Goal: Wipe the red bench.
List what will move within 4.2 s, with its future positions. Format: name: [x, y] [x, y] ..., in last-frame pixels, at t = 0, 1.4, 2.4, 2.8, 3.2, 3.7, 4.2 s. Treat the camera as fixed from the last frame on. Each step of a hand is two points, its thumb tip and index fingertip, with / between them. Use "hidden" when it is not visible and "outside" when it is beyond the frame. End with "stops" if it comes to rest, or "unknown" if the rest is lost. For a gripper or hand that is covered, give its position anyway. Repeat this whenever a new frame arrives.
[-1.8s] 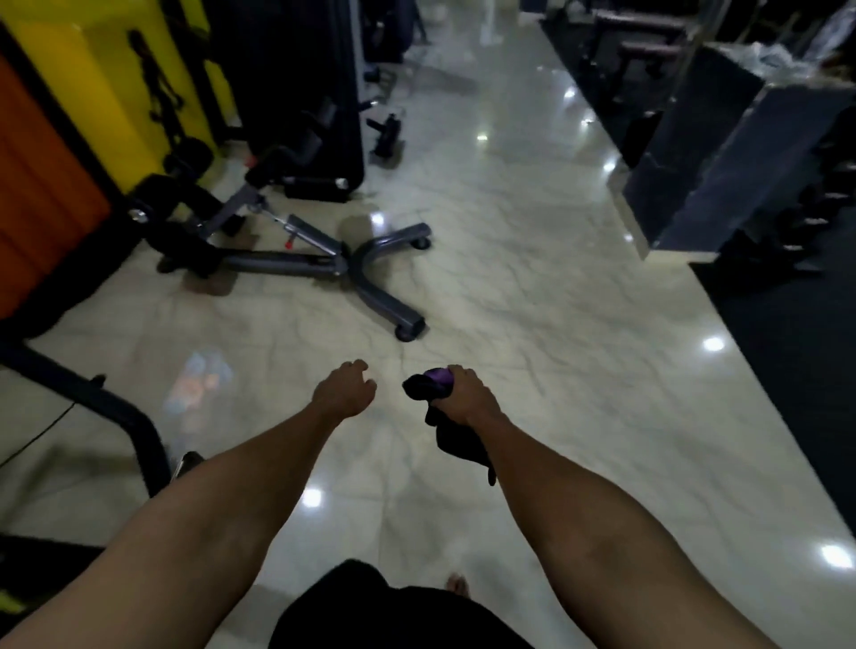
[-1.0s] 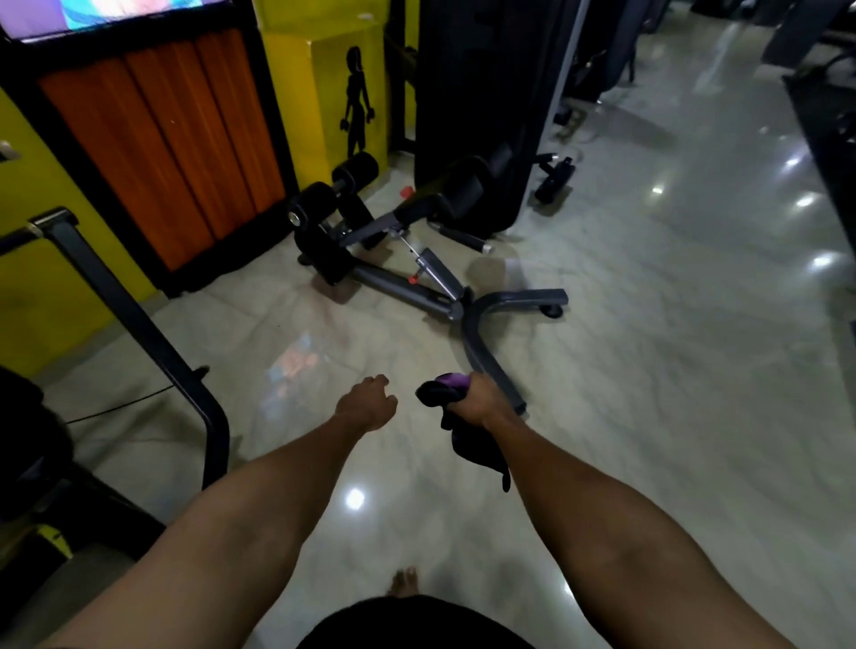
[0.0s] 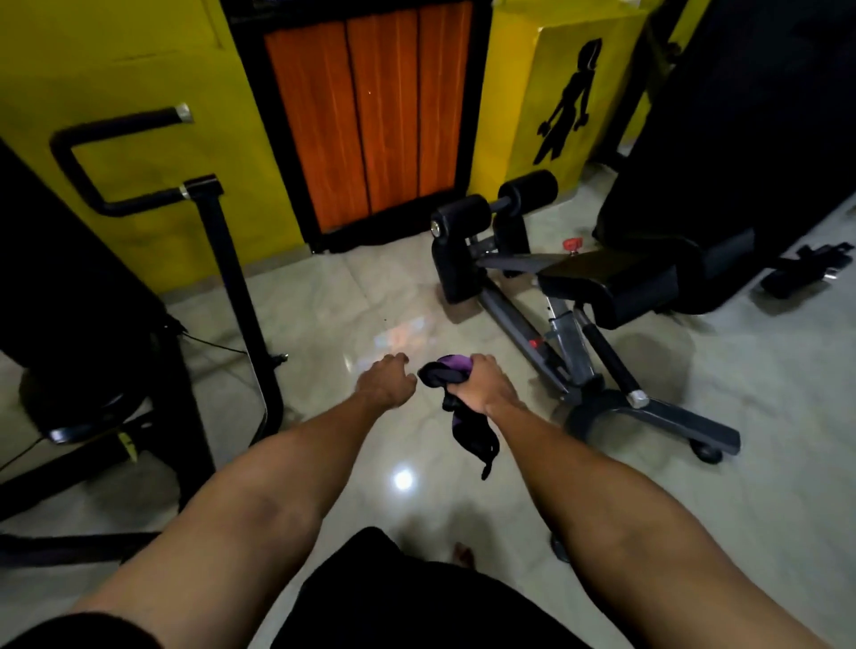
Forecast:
purple and black cloth: [457, 391] outside hidden hidden hidden hidden hidden
left hand: [410, 373]/[402, 358] outside unknown
right hand: [449, 384]/[470, 368] outside unknown

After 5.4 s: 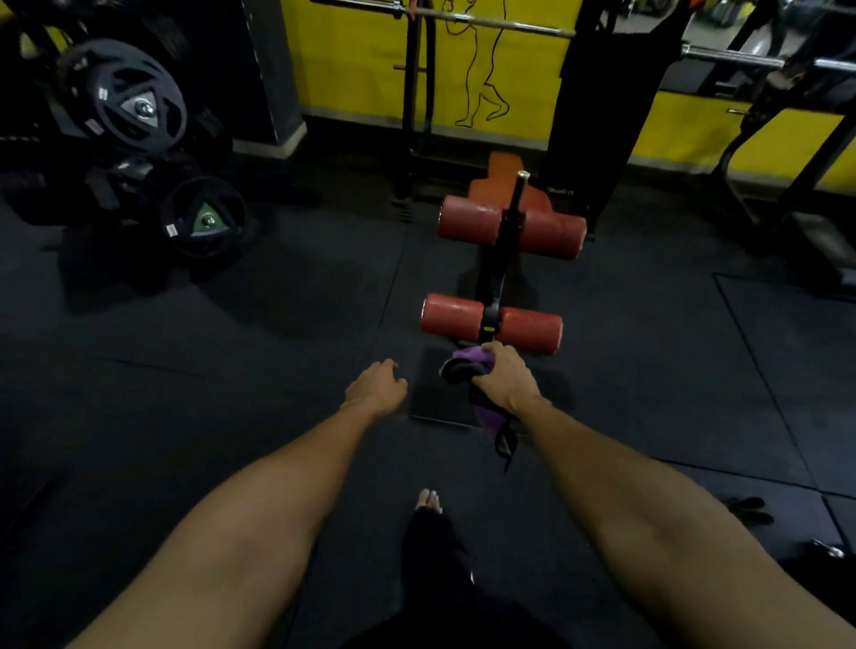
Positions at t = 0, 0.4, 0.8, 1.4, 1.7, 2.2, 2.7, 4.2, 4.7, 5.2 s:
purple and black cloth: [473, 379] [452, 285] [447, 269] [459, 291] [466, 296] [441, 305] [456, 317] [441, 302] [468, 304] [454, 304]
left hand: [403, 372]/[394, 359] [405, 288]/[399, 283] [409, 256]/[409, 255] [445, 278]/[447, 280] [453, 287]/[460, 292] stops
right hand: [472, 372]/[482, 345] [450, 284]/[462, 270] [444, 271]/[462, 265] [449, 297]/[473, 292] [445, 291]/[474, 297] [424, 297]/[447, 304] [456, 310]/[463, 331] [423, 297]/[442, 295] [455, 301]/[472, 298] [440, 299]/[453, 298]

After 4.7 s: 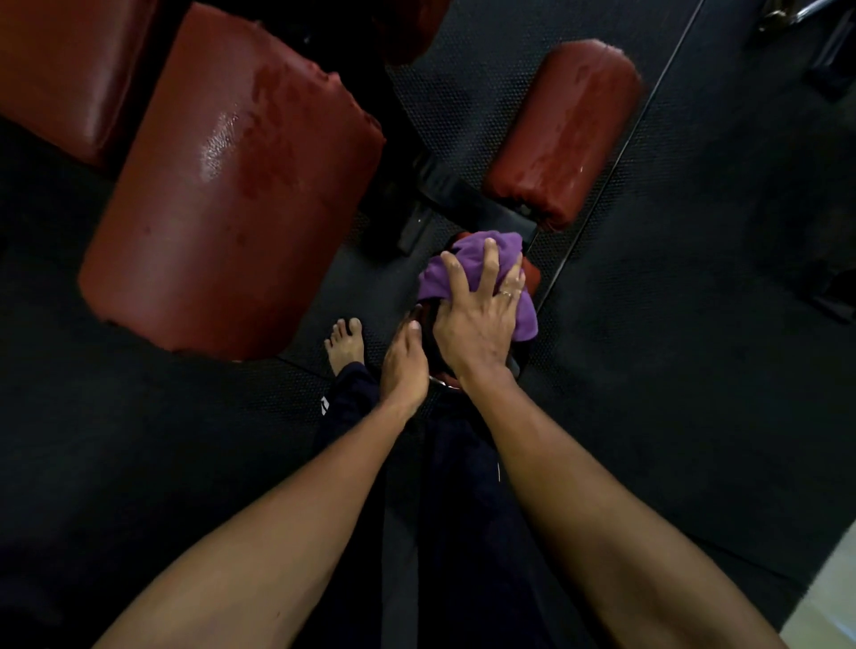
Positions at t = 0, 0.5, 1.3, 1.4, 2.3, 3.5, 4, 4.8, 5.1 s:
purple and black cloth: [475, 274] [464, 311] [506, 304] [513, 301] [529, 302] [585, 134] [597, 86] [553, 114] [581, 46]
right hand: [452, 304]/[455, 257] [439, 341]/[440, 303] [480, 303]/[519, 279] [514, 278]/[548, 272] [544, 288]/[554, 291] [540, 170]/[574, 124] [555, 117]/[568, 74] [537, 165]/[525, 128] [569, 86]/[564, 43]

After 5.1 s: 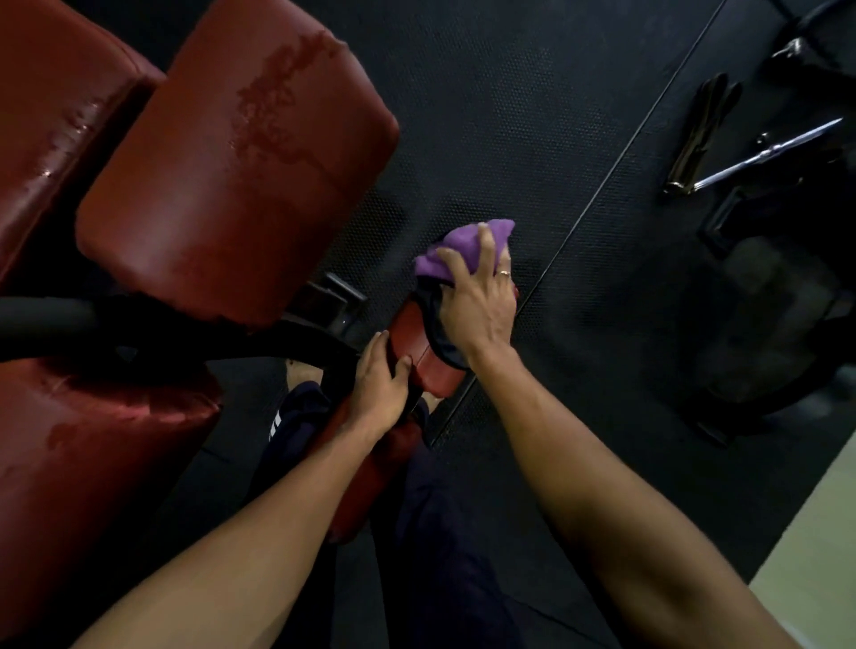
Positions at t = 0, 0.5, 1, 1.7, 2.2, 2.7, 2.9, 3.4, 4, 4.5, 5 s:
purple and black cloth: [460, 261] [488, 297] [472, 346] [484, 344] [482, 343] [492, 318] [470, 361] [493, 328] [500, 311] [480, 336] [473, 359]
left hand: [401, 355]/[385, 331] [413, 311]/[402, 293] [414, 298]/[406, 287] [412, 296]/[407, 286] [419, 295]/[407, 288] [413, 279]/[415, 288] [410, 285]/[407, 290] [404, 278]/[409, 297] [416, 286]/[408, 290] [420, 302]/[402, 294] [407, 289]/[404, 305]
right hand: [448, 291]/[446, 256] [463, 300]/[497, 278] [456, 338]/[487, 325] [478, 339]/[504, 330] [492, 344]/[516, 337] [511, 315]/[534, 312] [452, 366]/[484, 352] [497, 332]/[521, 330] [501, 312]/[524, 301] [456, 345]/[488, 319] [479, 359]/[497, 353]

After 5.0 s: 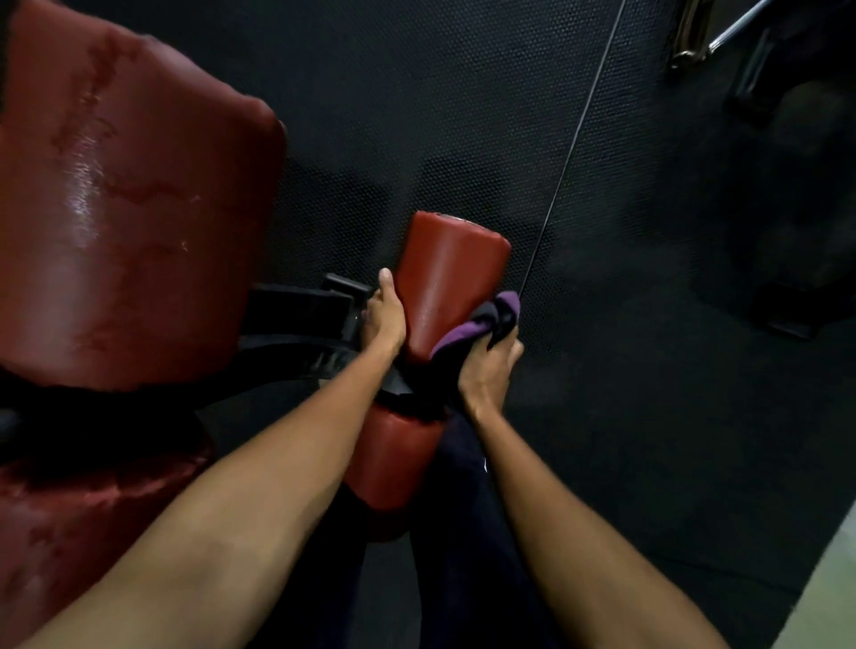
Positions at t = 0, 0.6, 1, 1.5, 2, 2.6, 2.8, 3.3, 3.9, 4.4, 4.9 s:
purple and black cloth: [477, 331] [492, 296] [463, 333] [407, 472] outside outside outside outside outside [124, 589] [69, 596]
left hand: [387, 276]/[393, 292] [388, 266]/[401, 287] [400, 322]/[381, 312] [366, 459]/[371, 430] outside/[270, 606] outside outside outside outside outside outside
right hand: [482, 329]/[504, 317] [504, 294]/[516, 285] [461, 350]/[491, 315] [400, 499]/[426, 427] outside/[385, 624] outside outside outside outside/[49, 639] [119, 617]/[170, 576] [70, 608]/[77, 570]

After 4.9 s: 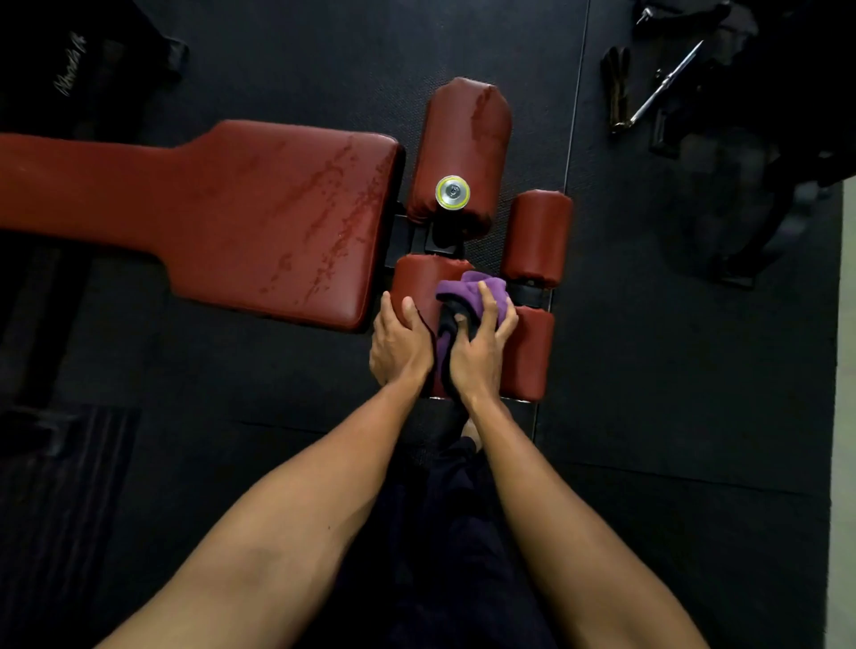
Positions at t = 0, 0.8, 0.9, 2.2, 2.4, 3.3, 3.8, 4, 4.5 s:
purple and black cloth: [465, 306] [461, 310] [464, 292] [459, 351] [462, 303] [456, 315] [468, 341] [469, 343] [500, 257]
left hand: [405, 300]/[386, 292] [400, 312]/[382, 309] [398, 312]/[383, 308] [386, 316]/[385, 323] [395, 319]/[386, 318] [387, 316]/[381, 320] [390, 318]/[380, 322] [395, 327]/[381, 325] [402, 214]/[397, 223]
right hand: [462, 318]/[478, 283] [450, 326]/[460, 294] [462, 298]/[476, 270] [449, 366]/[463, 338] [456, 313]/[470, 287] [448, 326]/[465, 294] [457, 348]/[485, 318] [461, 355]/[484, 319] [495, 263]/[518, 226]

